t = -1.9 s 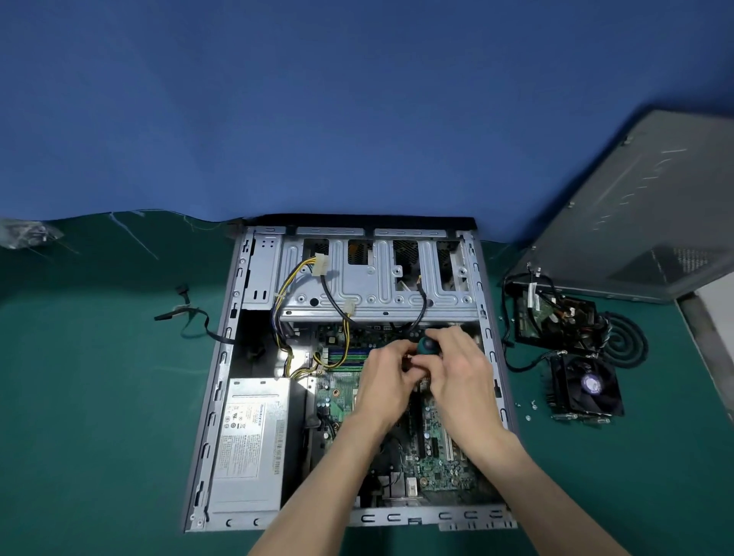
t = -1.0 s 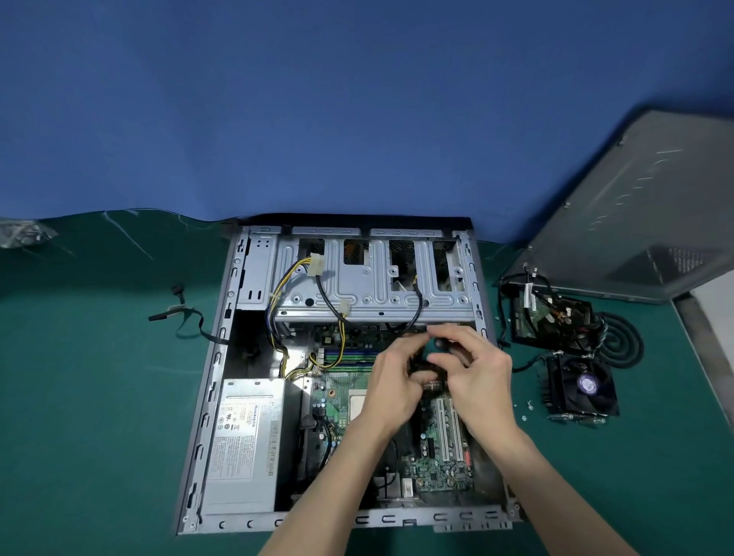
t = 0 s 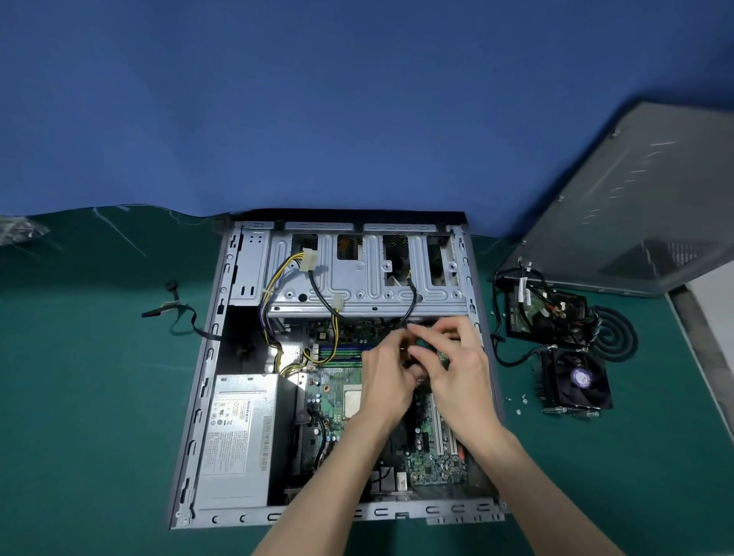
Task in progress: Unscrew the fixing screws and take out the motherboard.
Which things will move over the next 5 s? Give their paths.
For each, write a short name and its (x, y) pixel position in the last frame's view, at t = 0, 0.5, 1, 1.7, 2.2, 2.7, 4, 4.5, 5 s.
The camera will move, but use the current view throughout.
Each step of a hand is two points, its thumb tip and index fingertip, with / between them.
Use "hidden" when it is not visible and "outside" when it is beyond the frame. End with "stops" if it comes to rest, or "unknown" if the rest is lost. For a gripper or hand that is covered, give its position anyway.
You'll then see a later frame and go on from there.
teal-handled screwdriver: (420, 345) (424, 344) (424, 345) (423, 345) (420, 345) (428, 345) (442, 355) (445, 354) (531, 389)
left hand: (411, 364)/(420, 344) (413, 359)/(422, 343) (406, 362)/(411, 342) (420, 361)/(424, 339) (403, 367)/(414, 352) (378, 382)/(391, 362) (397, 363)/(407, 353) (403, 356)/(413, 337) (440, 336)/(440, 335)
right hand: (417, 346)/(409, 323) (433, 356)/(414, 322) (413, 349)/(411, 325) (425, 346)/(418, 328) (415, 355)/(417, 323) (441, 359)/(431, 337) (444, 363)/(449, 355) (451, 364)/(456, 356) (526, 301)/(519, 304)

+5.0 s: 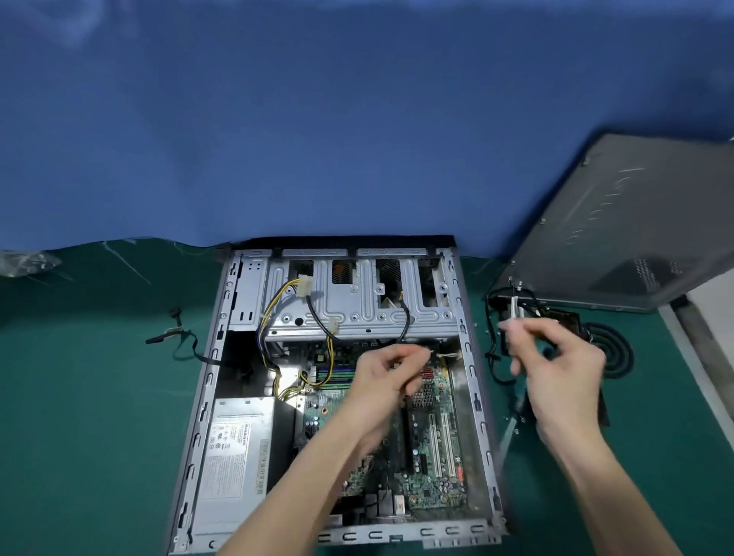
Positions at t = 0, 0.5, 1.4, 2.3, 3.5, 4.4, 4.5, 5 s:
teal-handled screwdriver: (517, 407) (576, 463) (569, 401) (437, 411) hidden (451, 356) (449, 362) (450, 365)
small silver screw: (429, 352) (496, 368) hidden (525, 423) (525, 423) hidden hidden hidden
left hand: (430, 356)/(431, 355) (498, 370)/(498, 375) (495, 411)/(493, 383) (395, 409)/(418, 372) (445, 387)/(458, 382) (431, 374)/(453, 360) (443, 377)/(446, 366) (443, 377)/(462, 359)
right hand: (510, 320)/(503, 323) (526, 366)/(529, 368) (599, 298)/(565, 317) (424, 436)/(445, 430) (444, 385)/(447, 365) (446, 367)/(453, 354) (463, 371)/(451, 359) (455, 369)/(444, 355)

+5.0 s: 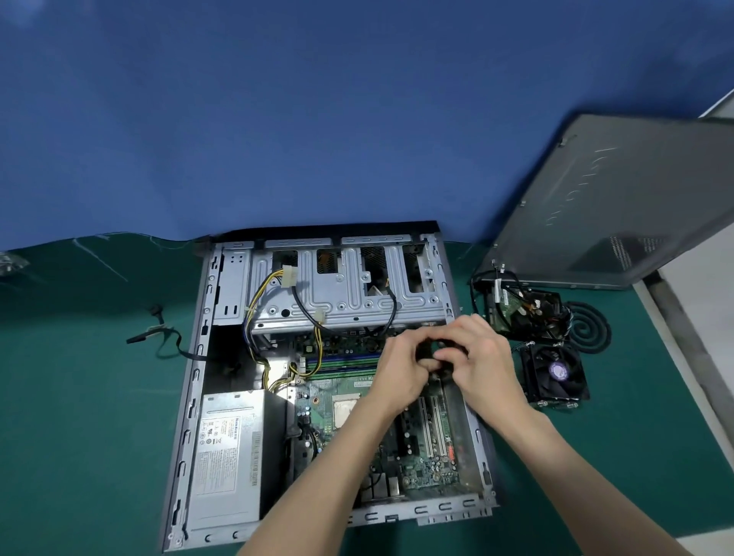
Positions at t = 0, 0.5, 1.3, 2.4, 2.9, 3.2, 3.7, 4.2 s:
left hand: (431, 361)/(449, 342) (422, 360)/(435, 349) (421, 360)/(429, 349) (432, 364)/(434, 348) (419, 362)/(438, 346) (421, 363)/(434, 346) (427, 364)/(439, 344) (412, 368)/(432, 346)

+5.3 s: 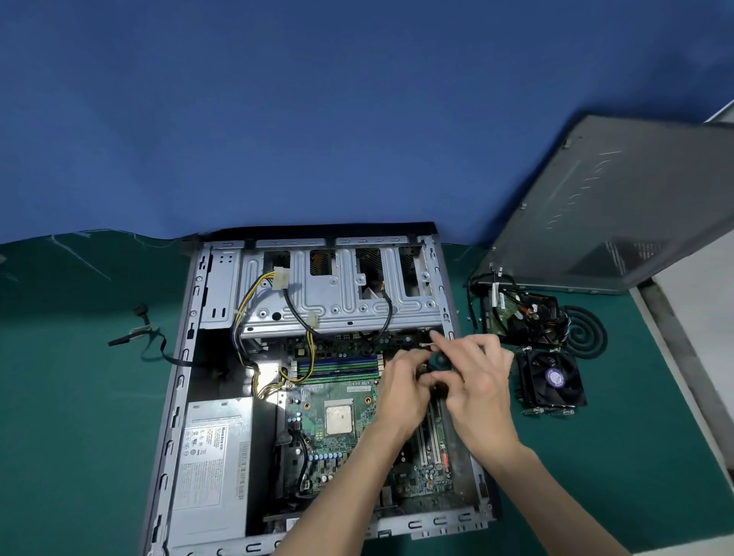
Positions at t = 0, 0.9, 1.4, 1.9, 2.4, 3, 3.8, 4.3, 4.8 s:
teal-handled screwdriver: (437, 361) (463, 339) (467, 334) (467, 336) (456, 339) (455, 340) (422, 403) stops
left hand: (421, 376)/(439, 353) (422, 376)/(415, 364) (404, 389)/(416, 361) (418, 374)/(422, 360) (425, 372)/(429, 344) (428, 372)/(423, 346) (416, 400)/(429, 368) (413, 404)/(428, 370) (410, 403)/(426, 370)
right hand: (445, 376)/(432, 338) (480, 347)/(473, 321) (469, 338)/(472, 315) (470, 339)/(475, 319) (463, 333)/(473, 328) (466, 334)/(477, 330) (417, 420)/(430, 413) (417, 421)/(429, 417) (416, 414)/(434, 422)

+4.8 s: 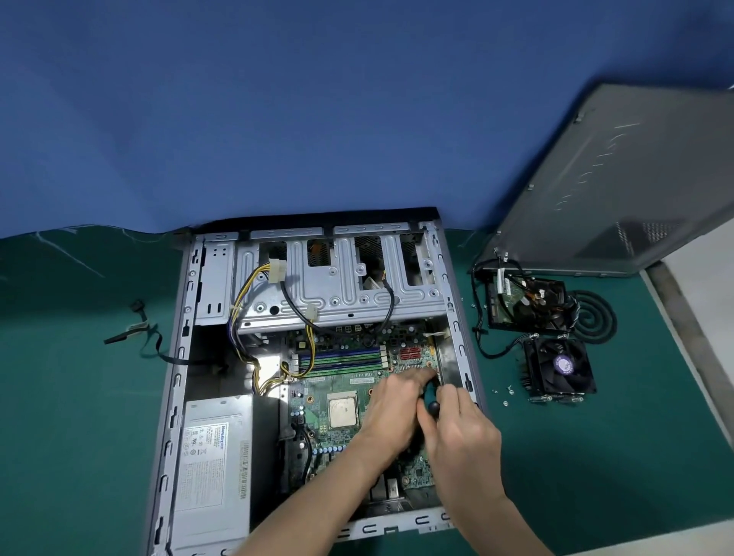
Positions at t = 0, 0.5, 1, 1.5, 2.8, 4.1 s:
teal-handled screwdriver: (430, 394) (436, 379) (440, 364) (439, 356) (436, 341) (445, 328)
left hand: (414, 394)/(431, 360) (409, 385)/(434, 366) (409, 381)/(447, 361) (417, 369)/(431, 343) (431, 354)/(435, 344) (415, 366)/(416, 350)
right hand: (422, 407)/(439, 415) (433, 400)/(451, 390) (440, 386)/(448, 370) (436, 375)/(417, 353) (441, 343)/(431, 325) (467, 331)/(455, 309)

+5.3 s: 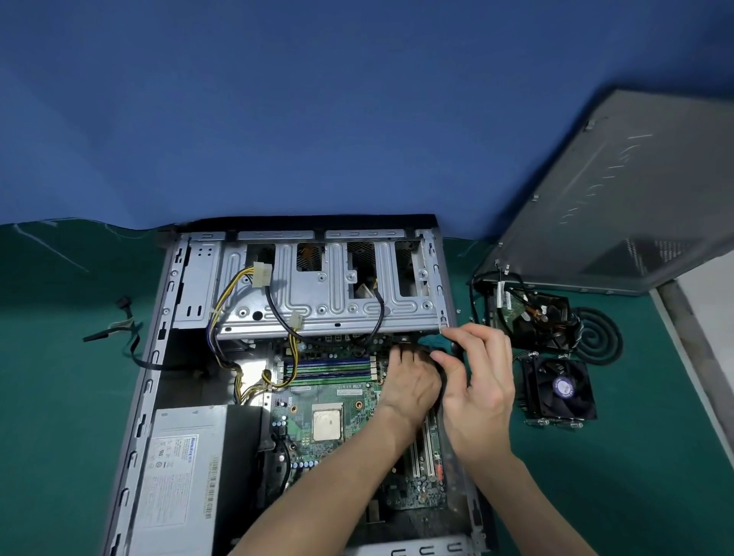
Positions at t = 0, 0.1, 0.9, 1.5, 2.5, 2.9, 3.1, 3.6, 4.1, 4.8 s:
teal-handled screwdriver: (435, 342) (435, 342) (436, 341) (422, 414) (419, 418) (424, 378) (429, 357) (429, 347) (429, 351) (429, 355)
left hand: (423, 375)/(423, 358) (420, 378)/(422, 360) (421, 378)/(418, 366) (407, 409)/(424, 363) (390, 416)/(424, 374) (413, 384)/(428, 360) (432, 363)/(430, 348) (432, 362)/(434, 357) (433, 369)/(438, 355) (433, 370)/(433, 365)
right hand: (456, 356)/(450, 330) (457, 356)/(451, 329) (457, 354)/(452, 330) (414, 423)/(425, 411) (413, 435)/(419, 431) (440, 397)/(433, 375) (452, 369)/(427, 358) (441, 352)/(420, 335) (453, 356)/(423, 333) (440, 368)/(425, 345)

